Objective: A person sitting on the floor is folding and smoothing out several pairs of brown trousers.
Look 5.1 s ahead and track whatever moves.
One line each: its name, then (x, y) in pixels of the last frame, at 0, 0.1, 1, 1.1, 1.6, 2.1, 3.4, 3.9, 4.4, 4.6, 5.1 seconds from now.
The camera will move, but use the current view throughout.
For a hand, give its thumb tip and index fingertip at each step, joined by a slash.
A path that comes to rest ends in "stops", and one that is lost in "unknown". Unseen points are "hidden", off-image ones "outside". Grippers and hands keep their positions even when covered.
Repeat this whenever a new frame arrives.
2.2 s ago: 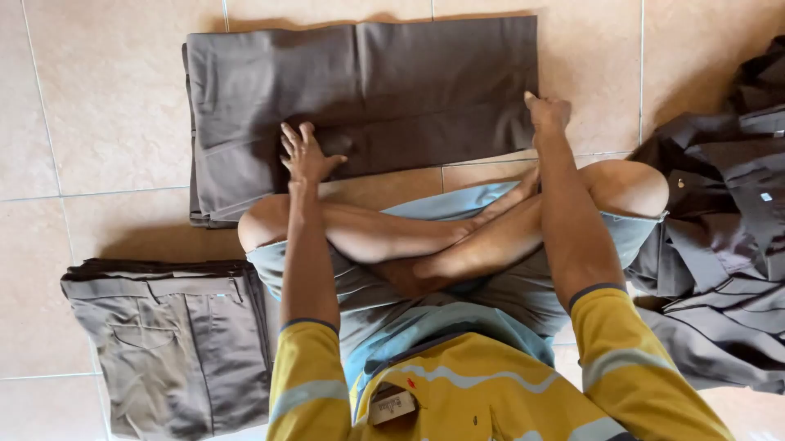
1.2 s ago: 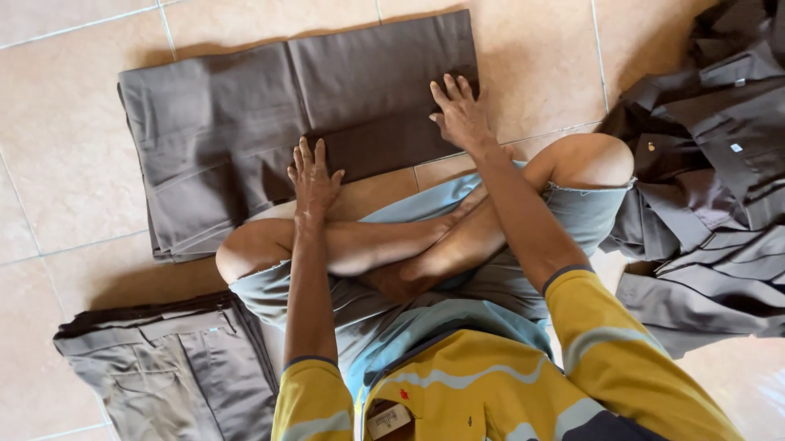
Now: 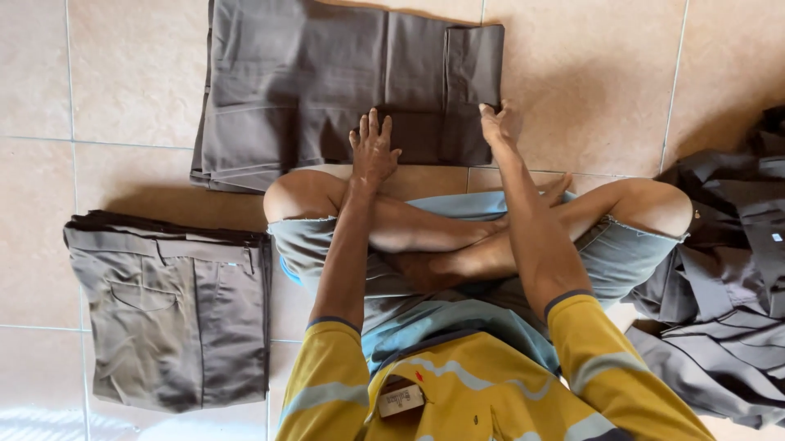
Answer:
brown trousers: (350, 92) (357, 93) (396, 95) (386, 96) (349, 95) (382, 96) (386, 99) (395, 96) stops
left hand: (400, 153)/(389, 118) (401, 153)/(392, 121) (399, 132)/(397, 124) (397, 122)/(390, 117) (354, 133)/(340, 126) (387, 142)/(378, 141) (393, 135)/(387, 135) (400, 134)/(393, 133) (398, 117)/(395, 118) (398, 120)/(395, 121) (398, 125)/(393, 124)
right hand: (484, 103)/(503, 101) (506, 95)/(526, 93) (540, 113)/(549, 103) (503, 109)/(501, 101) (486, 105)/(494, 110) (577, 110)/(603, 97) (556, 111)/(559, 112) (563, 111)/(569, 117) (555, 109)/(567, 113) stops

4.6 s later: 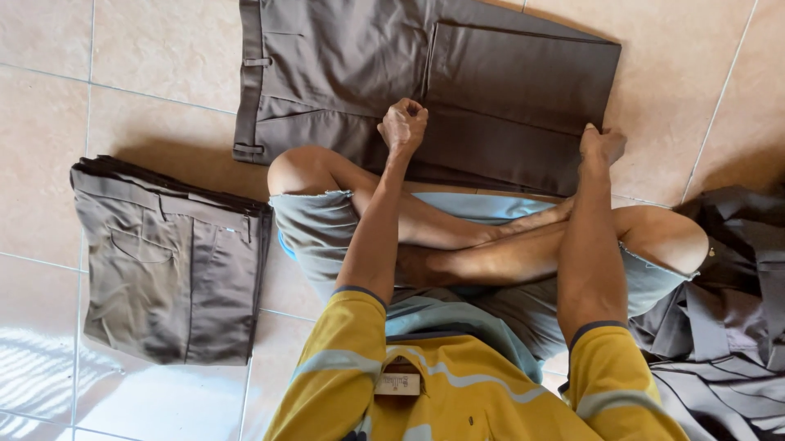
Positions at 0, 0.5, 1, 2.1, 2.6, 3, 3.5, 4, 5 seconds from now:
brown trousers: (422, 88) (424, 91) (428, 90) (450, 85) (462, 85) (462, 84) (430, 44) (476, 82) (482, 76)
left hand: (425, 112)/(422, 113) (424, 117)/(420, 115) (422, 119)/(428, 112) (491, 182)/(489, 170) (394, 119)/(380, 112) (391, 104)/(374, 97) outside (479, 186)/(488, 159) (392, 117)/(379, 114)
right hand: (588, 125)/(601, 129) (588, 127)/(601, 132) (606, 109)/(614, 110) (529, 121)/(548, 129) (529, 136)/(561, 112) (504, 141)/(524, 117) (502, 126)/(518, 119) (550, 137)/(535, 152) (547, 114)/(559, 121)

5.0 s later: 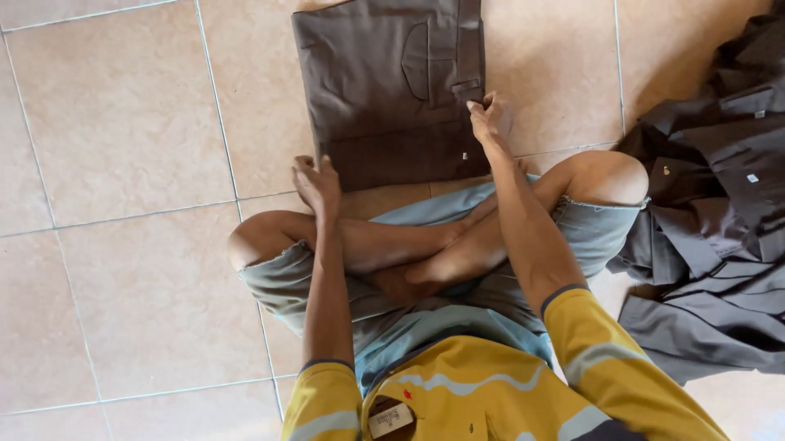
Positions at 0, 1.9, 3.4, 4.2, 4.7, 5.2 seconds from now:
brown trousers: (392, 92) (392, 88) (364, 95) (364, 95) (369, 101) (371, 101)
left hand: (324, 159)/(312, 161) (304, 114)/(302, 123) (335, 147)/(300, 123) (317, 140)/(295, 129) (314, 146)/(302, 148) (338, 144)/(309, 121)
right hand: (471, 101)/(484, 103) (415, 200)/(388, 181) (380, 143)/(381, 102) (441, 108)/(475, 91) (449, 104)/(470, 96) (422, 114)/(441, 84)

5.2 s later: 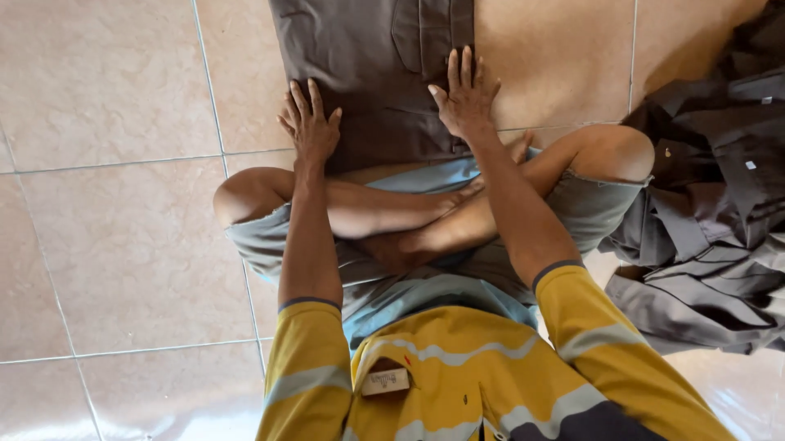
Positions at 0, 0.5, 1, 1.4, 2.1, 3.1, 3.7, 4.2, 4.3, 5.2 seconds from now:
brown trousers: (380, 71) (380, 71) (380, 71) (384, 67) (380, 71) (335, 62) (130, 137) (9, 339) (7, 358) (150, 333)
left hand: (340, 113)/(310, 86) (323, 107)/(279, 91) (322, 91)/(275, 87) (329, 92)/(303, 91) (319, 96)/(300, 110) (266, 81)/(253, 91) (57, 163)/(44, 176) outside (1, 407)/(11, 421) (200, 357)/(192, 390)
right hand: (432, 87)/(453, 55) (440, 79)/(481, 54) (447, 69)/(486, 47) (445, 71)/(474, 67) (449, 67)/(479, 65) (418, 19)/(426, 16) (207, 0)/(208, 2) (40, 194)/(49, 184) (37, 219)/(43, 208) (203, 269)/(174, 245)

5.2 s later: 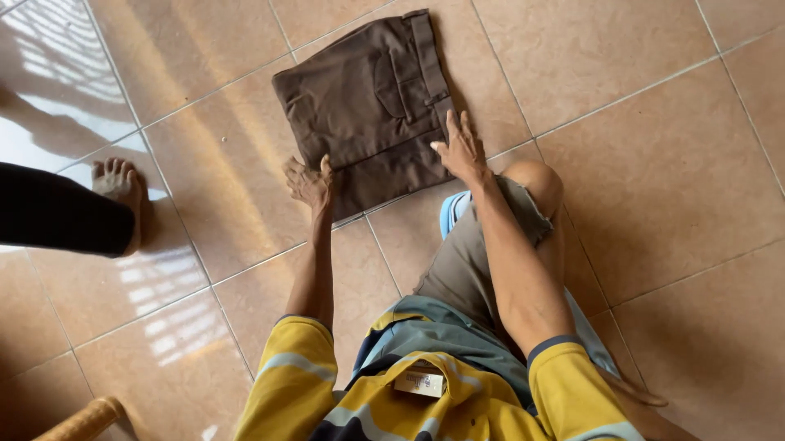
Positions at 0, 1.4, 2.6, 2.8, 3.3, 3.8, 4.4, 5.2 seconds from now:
brown trousers: (368, 116) hidden hidden hidden hidden (440, 115) stops
brown trousers: hidden outside outside outside outside outside (718, 261) (759, 257)
left hand: (327, 155)/(291, 158) outside outside outside outside (778, 234)/outside (638, 209)/(623, 192) outside/(772, 90)
right hand: (435, 144)/(449, 112) outside outside outside outside (752, 309)/(780, 293) (673, 292)/(734, 304) (672, 300)/(662, 302)

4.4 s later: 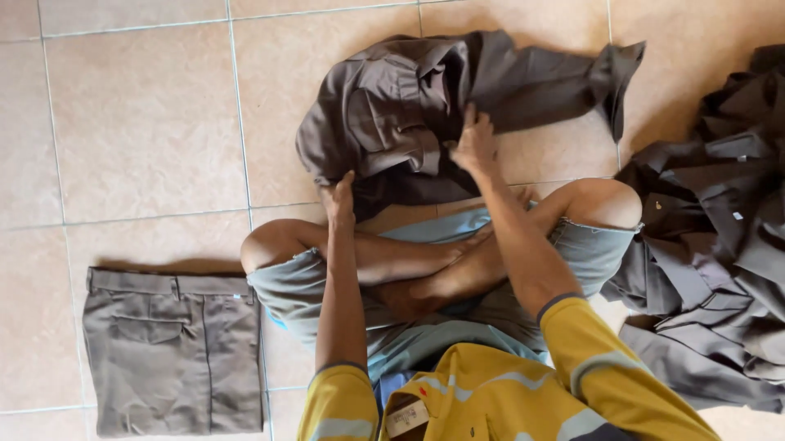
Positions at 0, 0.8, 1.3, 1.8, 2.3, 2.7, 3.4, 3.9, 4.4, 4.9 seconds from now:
brown trousers: (423, 113) (393, 129) (401, 122) (402, 125) (409, 130) (407, 134) (415, 135) (403, 144) (396, 143) (396, 147)
left hand: (352, 164)/(338, 163) (306, 66)/(245, 63) (407, 199)/(383, 190) (396, 160)/(387, 162) (388, 200)/(377, 172) (432, 152)/(429, 126) (439, 167)/(422, 115) (344, 140)/(350, 138) (297, 151)/(310, 160) (407, 138)/(404, 128)
right hand: (450, 148)/(474, 104) (417, 208)/(424, 205) (419, 173)/(422, 138) (394, 181)/(405, 154) (450, 144)/(451, 144) (458, 137)/(471, 144) (452, 170)/(458, 160) (428, 149)/(418, 138) (432, 241)/(440, 202) (438, 168)/(439, 184)

